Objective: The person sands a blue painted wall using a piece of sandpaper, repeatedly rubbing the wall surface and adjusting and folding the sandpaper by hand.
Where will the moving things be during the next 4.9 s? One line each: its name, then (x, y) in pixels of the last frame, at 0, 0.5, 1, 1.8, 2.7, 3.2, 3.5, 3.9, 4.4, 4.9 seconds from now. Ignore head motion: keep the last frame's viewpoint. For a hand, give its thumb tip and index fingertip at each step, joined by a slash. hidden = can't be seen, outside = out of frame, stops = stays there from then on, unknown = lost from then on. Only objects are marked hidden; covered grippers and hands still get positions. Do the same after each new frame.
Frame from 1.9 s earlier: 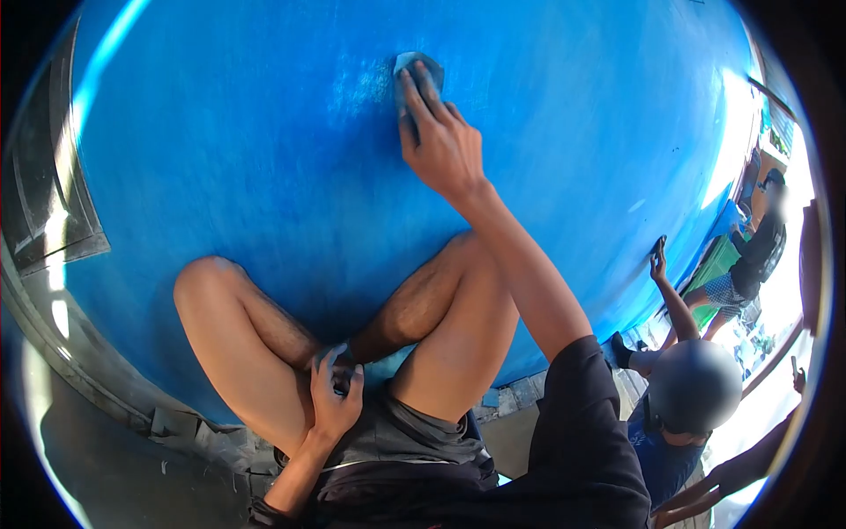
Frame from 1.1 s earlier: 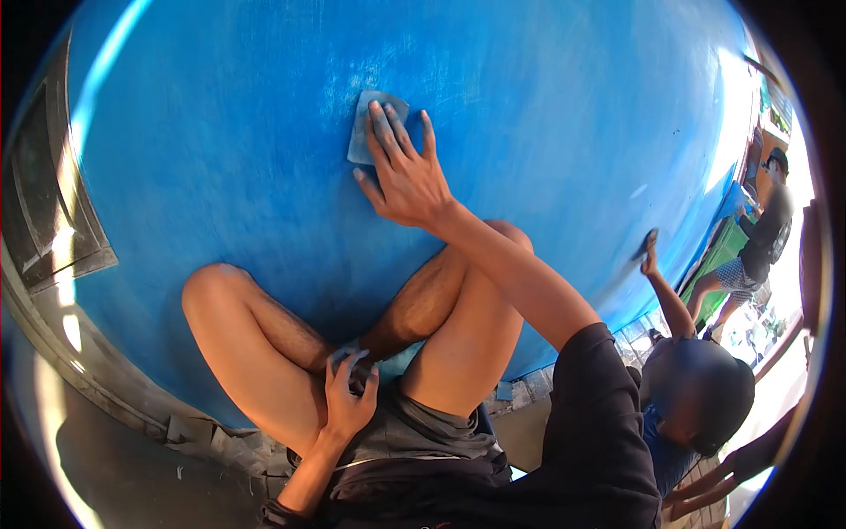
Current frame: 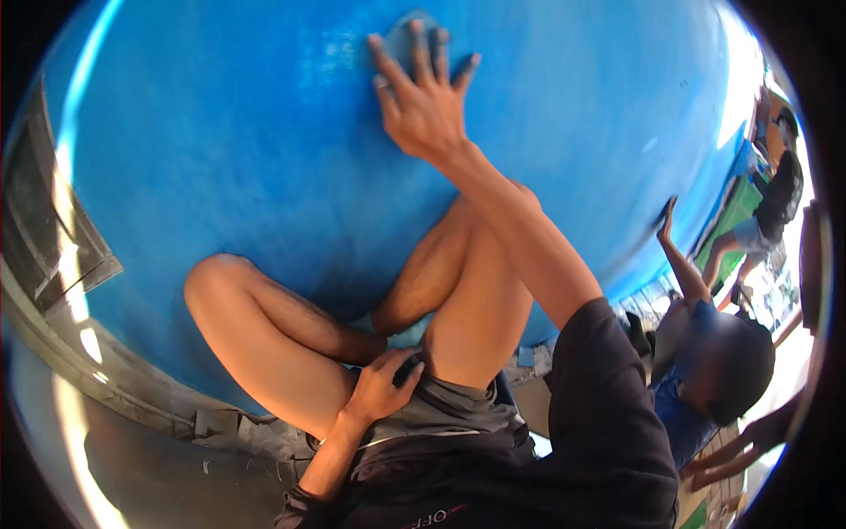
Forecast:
blue-stained piece of sandpaper: (414, 46) hidden hidden (372, 84) (396, 54) (393, 57) (417, 50) (440, 47) (362, 100) (411, 54)
left hand: (417, 365)/(416, 349) (567, 420)/(601, 402) (614, 459)/(659, 440) (571, 439)/(602, 413) (515, 435)/(520, 412) stops
right hand: (380, 80)/(369, 41) (397, 75)/(395, 32) (397, 74)/(399, 31) (353, 131)/(348, 87) (382, 85)/(383, 45) (368, 98)/(362, 57) (390, 86)/(391, 44) (408, 71)/(417, 31) (363, 130)/(346, 92) (384, 86)/(383, 45)

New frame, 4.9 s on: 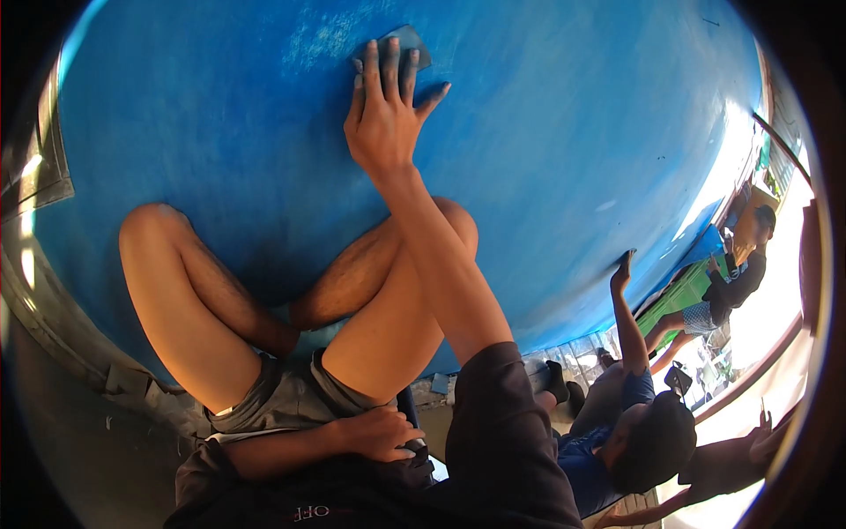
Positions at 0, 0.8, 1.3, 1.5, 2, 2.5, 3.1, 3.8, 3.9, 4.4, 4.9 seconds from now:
blue-stained piece of sandpaper: (393, 58) (359, 66) (348, 75) (382, 60) (388, 57) (379, 59) (363, 67) (482, 145) stops
left hand: (409, 457)/(420, 434) (410, 458)/(420, 435) (411, 458)/(421, 435) (410, 457)/(420, 435) (409, 457)/(418, 435) (409, 458)/(419, 435) (410, 458)/(421, 434) (152, 488)/(84, 410) (158, 492)/(92, 416) (176, 482)/(127, 406) (230, 411)/(210, 318)
right hand: (358, 82)/(370, 43) (333, 100)/(334, 59) (324, 113)/(318, 74) (348, 91)/(357, 51) (353, 84)/(366, 44) (346, 88)/(355, 48) (330, 104)/(332, 63) (509, 161)/(489, 140) (515, 159)/(492, 137) (511, 157)/(483, 140) (503, 156)/(487, 140)

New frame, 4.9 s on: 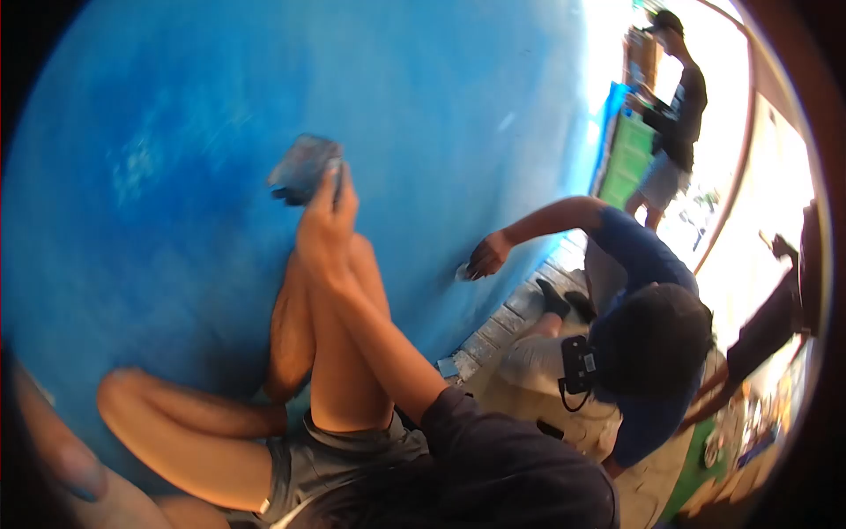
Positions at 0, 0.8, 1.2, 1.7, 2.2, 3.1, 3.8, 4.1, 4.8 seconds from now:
blue-stained piece of sandpaper: (303, 165) (305, 166) (307, 164) (434, 212) (481, 393) (474, 410) (466, 312) (445, 365) (476, 295)
left hand: (172, 520)/(126, 473) (178, 501)/(158, 465) (256, 492)/(247, 471) (244, 510)/(232, 494) (225, 515)/(213, 501) (313, 484)/(310, 480) stops
right hand: (330, 163)/(314, 155) (335, 162)/(310, 155) (336, 158)/(310, 153) (468, 206)/(443, 198) (490, 384)/(481, 388) (472, 409)/(470, 415) (461, 309)/(469, 301) (441, 365)/(440, 370) (484, 290)/(483, 281)

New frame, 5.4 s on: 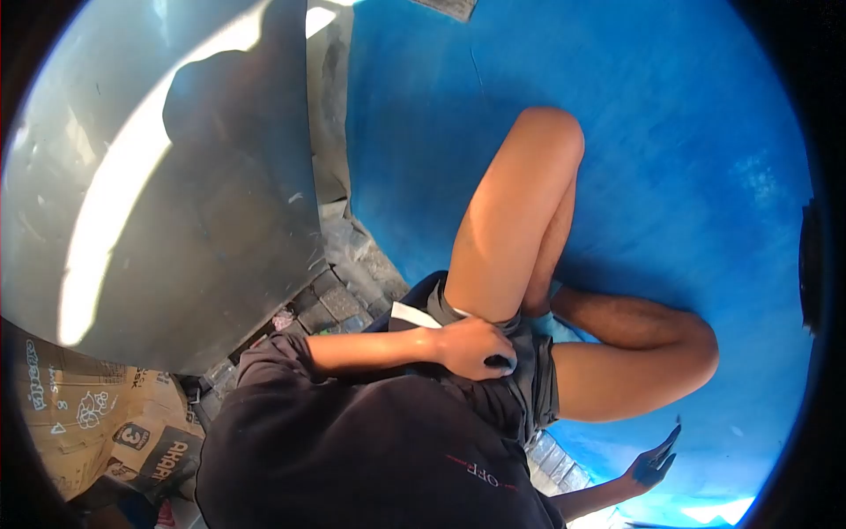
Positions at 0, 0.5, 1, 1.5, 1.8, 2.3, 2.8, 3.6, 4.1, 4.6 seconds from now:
blue-stained piece of sandpaper: (671, 439) (603, 379) (550, 358) (544, 364) (542, 370) (537, 377) (534, 374) (510, 382) (530, 394) (535, 394)
left hand: (504, 375)/(509, 365) (538, 380)/(556, 365) (530, 356)/(532, 342) (528, 362)/(529, 349) (529, 373)/(530, 359) (528, 377)/(535, 346) (520, 347)/(523, 337) (499, 366)/(499, 352) (514, 381)/(517, 367) (509, 381)/(522, 352)
right hand: (674, 450)/(682, 429) (619, 387)/(612, 365) (574, 381)/(563, 368) (562, 384)/(563, 359) (550, 382)/(558, 358) (535, 386)/(549, 361) (542, 396)/(566, 367) (524, 400)/(527, 387) (538, 416)/(537, 397) (547, 410)/(546, 384)

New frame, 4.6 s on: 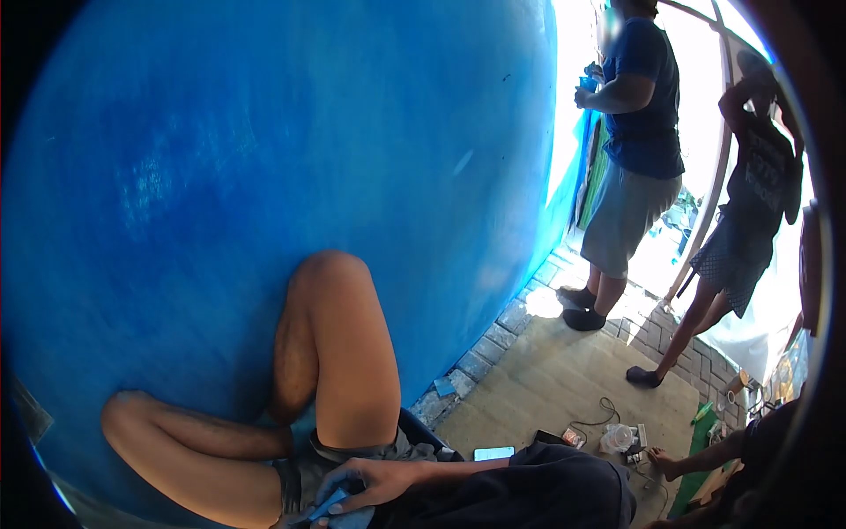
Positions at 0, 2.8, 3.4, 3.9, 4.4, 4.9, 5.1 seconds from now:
blue-stained piece of sandpaper: (330, 504) hidden (203, 190) (197, 195) (236, 121) (201, 139) (198, 164)

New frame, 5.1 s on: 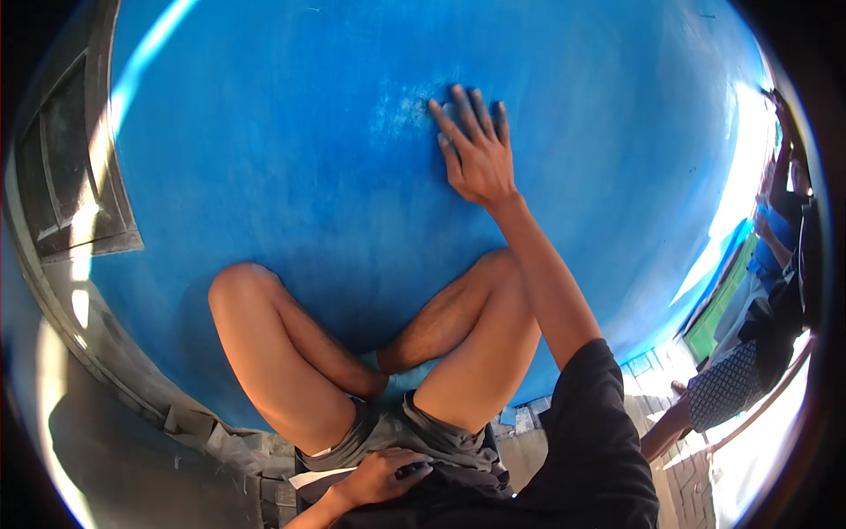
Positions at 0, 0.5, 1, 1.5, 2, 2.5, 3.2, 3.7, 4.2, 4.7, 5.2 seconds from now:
blue-stained piece of sandpaper: (468, 119) (456, 121) (456, 120) (422, 142) (433, 136) (449, 130) (428, 140) (417, 154) (451, 129) (454, 129) (443, 143)
right hand: (451, 129)/(443, 94) (447, 132)/(447, 95) (424, 146)/(417, 108) (413, 155)/(401, 121) (434, 139)/(428, 107) (424, 148)/(419, 114) (401, 165)/(393, 129) (403, 164)/(400, 127) (406, 152)/(404, 116) (412, 146)/(415, 110) (410, 156)/(406, 121)

